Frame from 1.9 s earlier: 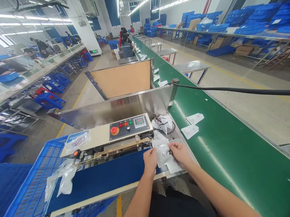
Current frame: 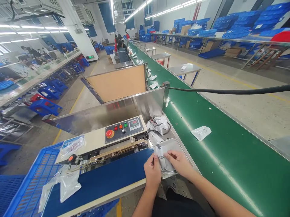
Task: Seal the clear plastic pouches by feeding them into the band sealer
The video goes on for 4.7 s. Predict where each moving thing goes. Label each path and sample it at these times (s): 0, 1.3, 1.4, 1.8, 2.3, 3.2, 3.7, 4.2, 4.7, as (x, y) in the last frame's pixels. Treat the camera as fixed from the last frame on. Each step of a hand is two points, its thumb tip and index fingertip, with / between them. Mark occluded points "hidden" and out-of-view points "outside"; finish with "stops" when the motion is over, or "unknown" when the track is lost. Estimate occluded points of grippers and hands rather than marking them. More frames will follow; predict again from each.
clear plastic pouch: (163, 159) (114, 165) (110, 165) (90, 175) (90, 175) hidden hidden hidden hidden
clear plastic pouch: (201, 133) (211, 145) (211, 145) (174, 139) (161, 158) (136, 159) (112, 169) stops
clear plastic pouch: (155, 139) (155, 139) (155, 139) (155, 139) (155, 139) (156, 140) (158, 136) (162, 153) (145, 154)
left hand: (157, 154)/(161, 158) (111, 178)/(109, 177) (117, 174)/(116, 173) (161, 155)/(159, 149) (157, 154)/(163, 157) (130, 158)/(129, 157) (147, 158)/(145, 153) (156, 151)/(159, 160) (139, 150)/(143, 158)
right hand: (165, 153)/(166, 158) (215, 134)/(215, 139) (213, 135)/(213, 139) (178, 137)/(179, 137) (166, 156)/(165, 157) (156, 134)/(159, 136) (160, 134)/(165, 138) (164, 149)/(167, 154) (150, 143)/(155, 149)

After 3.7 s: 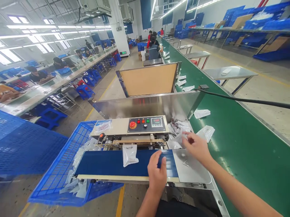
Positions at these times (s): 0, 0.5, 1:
clear plastic pouch: (179, 140) (179, 158) (161, 153)
left hand: (163, 157)/(161, 152) (174, 154)/(175, 164) (156, 147)/(157, 155)
right hand: (182, 138)/(188, 144) (184, 155)/(186, 162) (167, 144)/(171, 152)

